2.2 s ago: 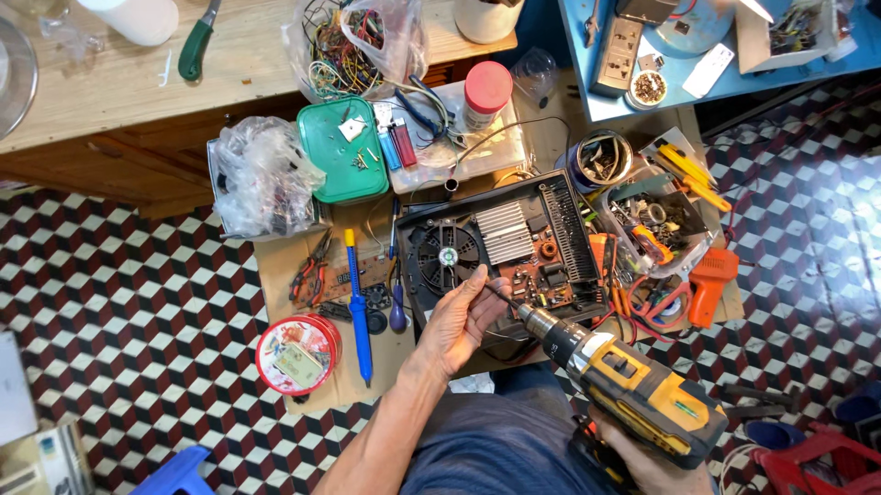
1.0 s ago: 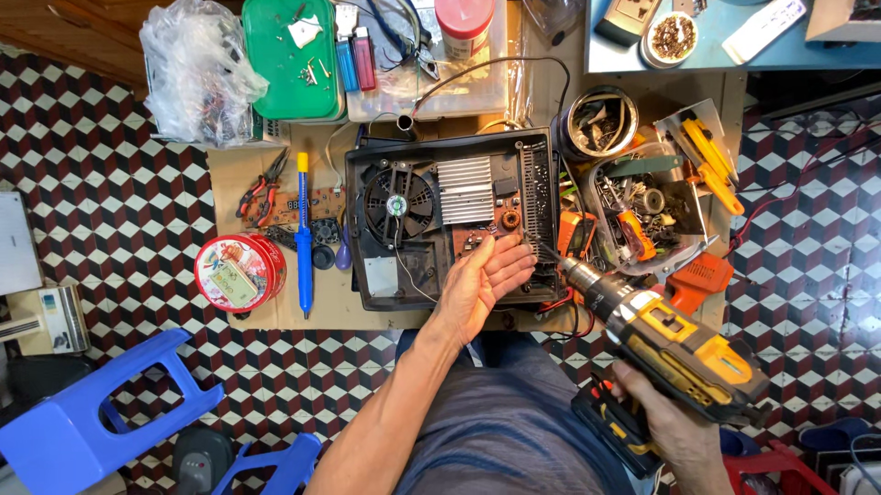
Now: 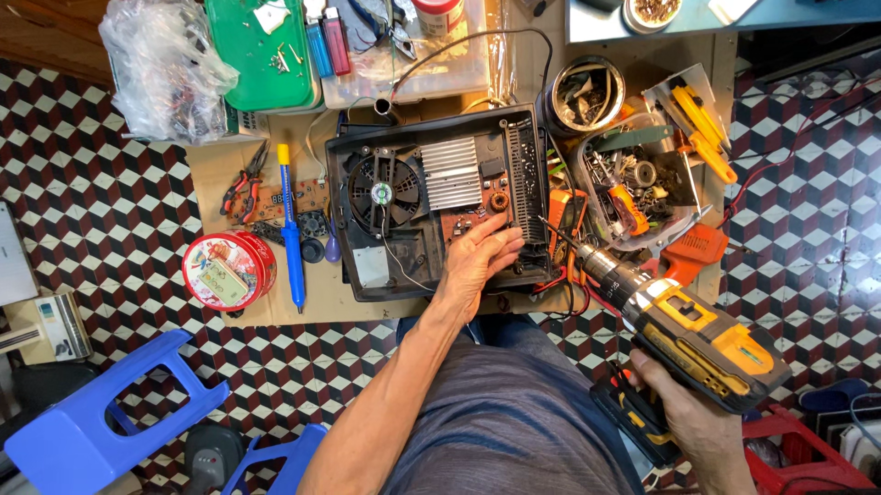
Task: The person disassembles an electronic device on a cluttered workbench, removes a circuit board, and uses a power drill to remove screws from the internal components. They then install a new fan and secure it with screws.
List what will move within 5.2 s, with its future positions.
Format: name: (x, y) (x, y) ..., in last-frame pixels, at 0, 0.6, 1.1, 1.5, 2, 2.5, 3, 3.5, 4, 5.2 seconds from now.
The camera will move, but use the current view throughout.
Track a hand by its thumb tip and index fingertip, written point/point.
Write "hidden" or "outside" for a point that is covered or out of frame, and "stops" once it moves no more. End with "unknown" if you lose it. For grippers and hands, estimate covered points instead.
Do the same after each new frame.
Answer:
yellow and black cordless drill: (688, 337) (638, 342) (637, 343) (633, 340) (641, 340) (636, 334) (623, 327) (612, 320) (607, 319) (576, 320)
thin white fan wire: (402, 271) (402, 271) (402, 271) (402, 271) (402, 271) (383, 253) (365, 236) (372, 238) (423, 299) (409, 293)
left hand: (502, 232)/(502, 216) (480, 274)/(460, 225) (478, 270)/(459, 221) (479, 271)/(462, 222) (476, 270)/(460, 220) (439, 279)/(420, 247) (432, 266)/(429, 249) (445, 256)/(440, 256) (449, 258)/(443, 260) (446, 260)/(438, 266)
right hand: (640, 358)/(644, 347) (616, 381)/(619, 348) (609, 379)/(611, 353) (609, 379)/(610, 351) (612, 375)/(613, 351) (602, 369)/(606, 344) (598, 367)/(600, 343) (584, 361)/(586, 328) (582, 356)/(584, 325) (564, 363)/(564, 338)

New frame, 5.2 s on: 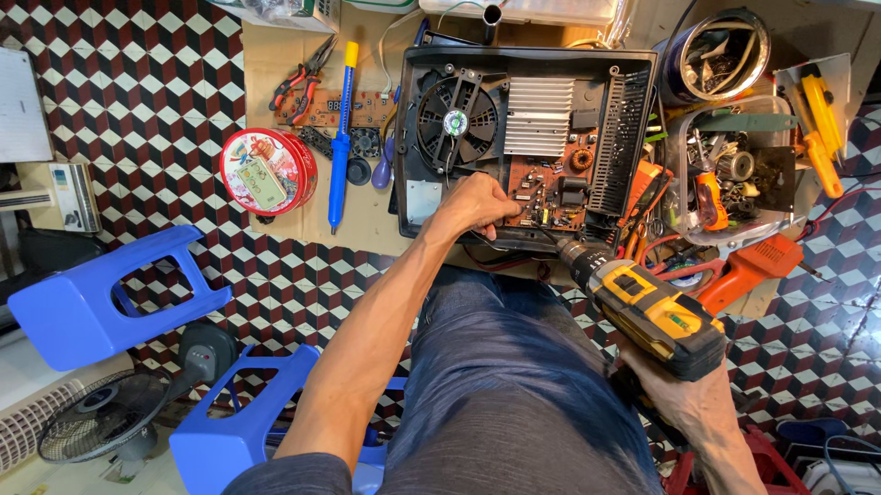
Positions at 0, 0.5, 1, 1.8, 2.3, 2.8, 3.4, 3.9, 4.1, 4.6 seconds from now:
yellow and black cordless drill: (647, 309) (646, 314) (620, 307) (588, 298) (557, 305) (555, 279) (534, 285) (524, 292) (532, 293) (573, 282)
left hand: (513, 213)/(501, 217) (516, 215)/(498, 214) (514, 209)/(498, 210) (516, 208)/(501, 210) (516, 208)/(501, 210) (515, 207)/(499, 211) (516, 203)/(501, 207) (518, 205)/(502, 209) (518, 207)/(503, 210) (490, 187)/(502, 182)
right hand: (622, 349)/(626, 324) (620, 353)/(623, 328) (599, 346)/(609, 316) (586, 337)/(593, 323) (559, 346)/(575, 272) (543, 320)/(569, 249) (541, 325)/(560, 251) (540, 333)/(552, 258) (544, 329)/(560, 260) (554, 313)/(569, 297)

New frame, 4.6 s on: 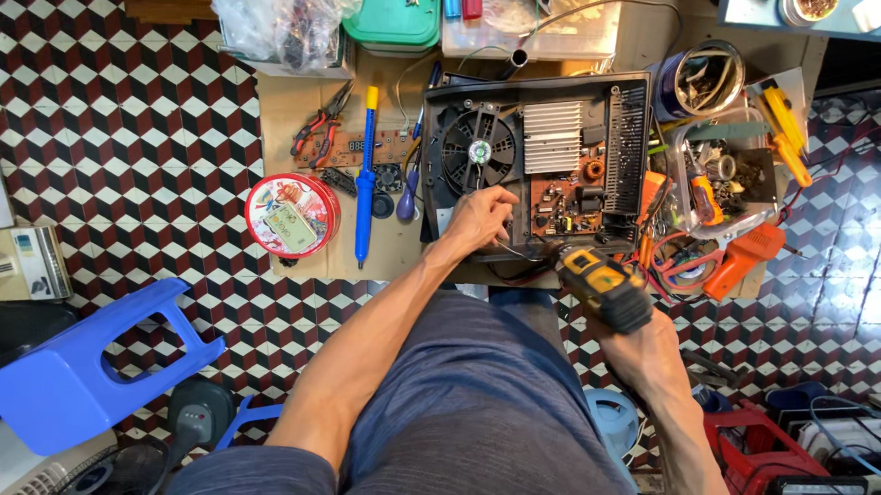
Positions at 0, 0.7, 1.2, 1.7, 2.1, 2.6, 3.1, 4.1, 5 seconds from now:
yellow and black cordless drill: (602, 286) (628, 284) (641, 317) (668, 319) (684, 329) (689, 335) (674, 340) (680, 248) (681, 203)
thin white fan wire: (512, 250) (485, 259) stops
small metal screw: hidden hidden hidden hidden (552, 193) (575, 200) (610, 190) hidden hidden
left hand: (505, 207)/(513, 201) (365, 45)/(352, 23) (388, 30)/(377, 14) (384, 1)/(374, 3) (541, 186)/(544, 195) (573, 185)/(576, 197) (604, 180)/(609, 193) (562, 209)/(567, 151) (552, 211)/(568, 152)
right hand: (589, 317)/(598, 300) (587, 309)/(625, 279) (599, 326)/(626, 292) (621, 336)/(639, 312) (637, 346)/(645, 329) (644, 352)/(657, 332) (658, 346)/(693, 307) (655, 275)/(666, 253) (661, 235)/(673, 216)

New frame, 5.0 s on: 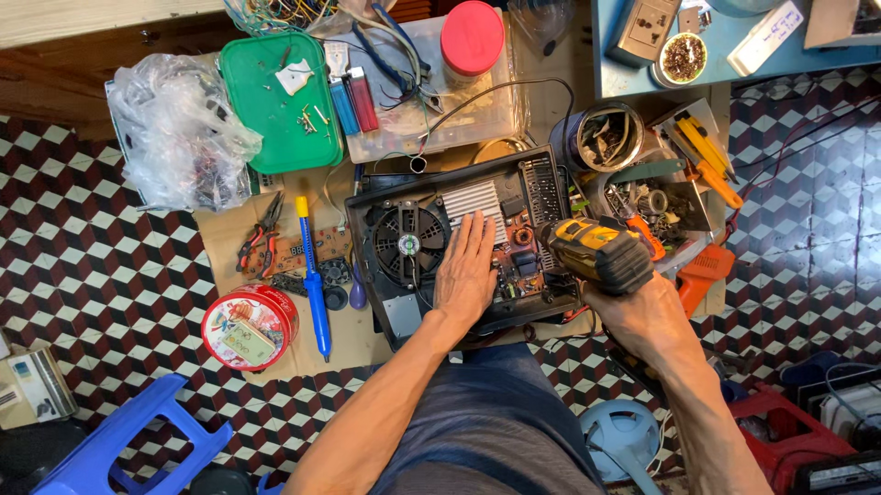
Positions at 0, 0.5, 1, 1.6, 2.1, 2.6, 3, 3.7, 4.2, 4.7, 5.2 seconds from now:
yellow and black cordless drill: (597, 253) (596, 251) (591, 252) (594, 250) (604, 254) (637, 357) (600, 340) (607, 378) (646, 409) (605, 378) (616, 420)
small metal screw: hidden hidden hidden hidden hidden hidden hidden hidden (390, 208) (484, 307) (504, 306)
left hand: (492, 271)/(489, 218) (491, 270)/(488, 217) (481, 264)/(485, 219) (450, 295)/(451, 271) (456, 292)/(454, 265) (366, 234)/(362, 215) (283, 146)/(273, 132) (316, 152)/(306, 142) (380, 202)/(372, 200) (483, 305)/(478, 310) (499, 302)/(498, 302)
right hand: (585, 289)/(595, 264) (585, 282)/(592, 258) (583, 286)/(591, 260) (579, 285)/(585, 248) (593, 299)/(600, 264) (607, 386)/(623, 344) (565, 354)/(589, 312) (559, 375)/(570, 357) (602, 418)/(611, 405) (581, 401)/(586, 383) (586, 443)/(592, 431)

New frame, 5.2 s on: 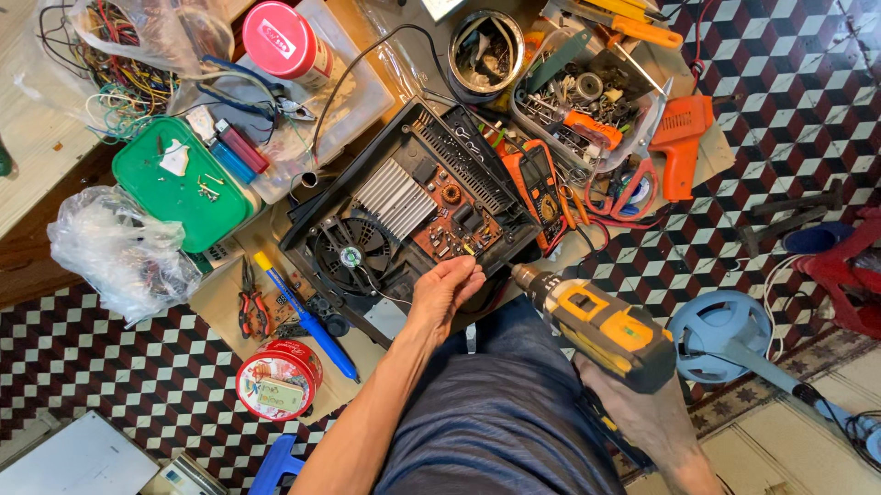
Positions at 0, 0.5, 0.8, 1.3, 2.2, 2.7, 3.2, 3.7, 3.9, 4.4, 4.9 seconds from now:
yellow and black cordless drill: (606, 333) (606, 342) (620, 353) (636, 338) (581, 319) (588, 306) (576, 301) (575, 291) (575, 292) (565, 295) (585, 289)
left hand: (467, 261)/(471, 260) (463, 255)/(476, 264) (469, 257)/(486, 266) (470, 258)/(484, 261) (475, 273)/(474, 251) (496, 282)/(479, 246) stops
right hand: (582, 367)/(581, 353) (583, 387)/(577, 365) (591, 390)/(586, 366) (610, 381)/(613, 353) (560, 344)/(564, 320) (571, 342)/(571, 321) (561, 335)/(565, 314) (559, 325)/(564, 304) (558, 324)/(561, 306) (556, 329)/(561, 308) (561, 324)/(568, 305)

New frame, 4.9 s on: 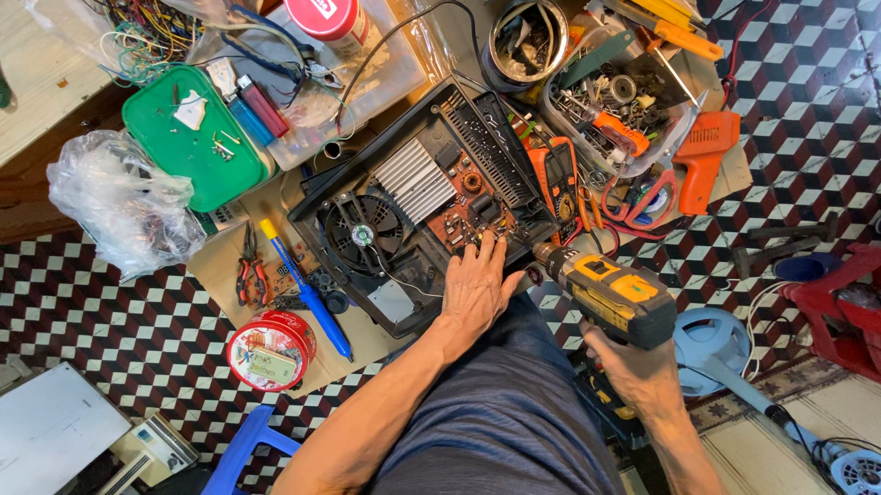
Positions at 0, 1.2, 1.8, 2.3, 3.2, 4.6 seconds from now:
yellow and black cordless drill: (617, 296) (560, 326) (537, 398) (712, 158) (646, 85) (646, 85)
open black appliance casing with fan and circuit board: (424, 208) (424, 208) (424, 208) (424, 208) (446, 199) (384, 281)
left hand: (521, 275)/(499, 237) (395, 270)/(414, 263) (371, 291)/(389, 278) (324, 308)/(339, 304) (364, 294)/(368, 298) (304, 395)/(322, 390)
right hand: (583, 327)/(591, 309) (541, 363)/(537, 317) (513, 413)/(519, 380) (688, 180)/(680, 171) (508, 157)/(519, 132) (414, 222)/(416, 219)

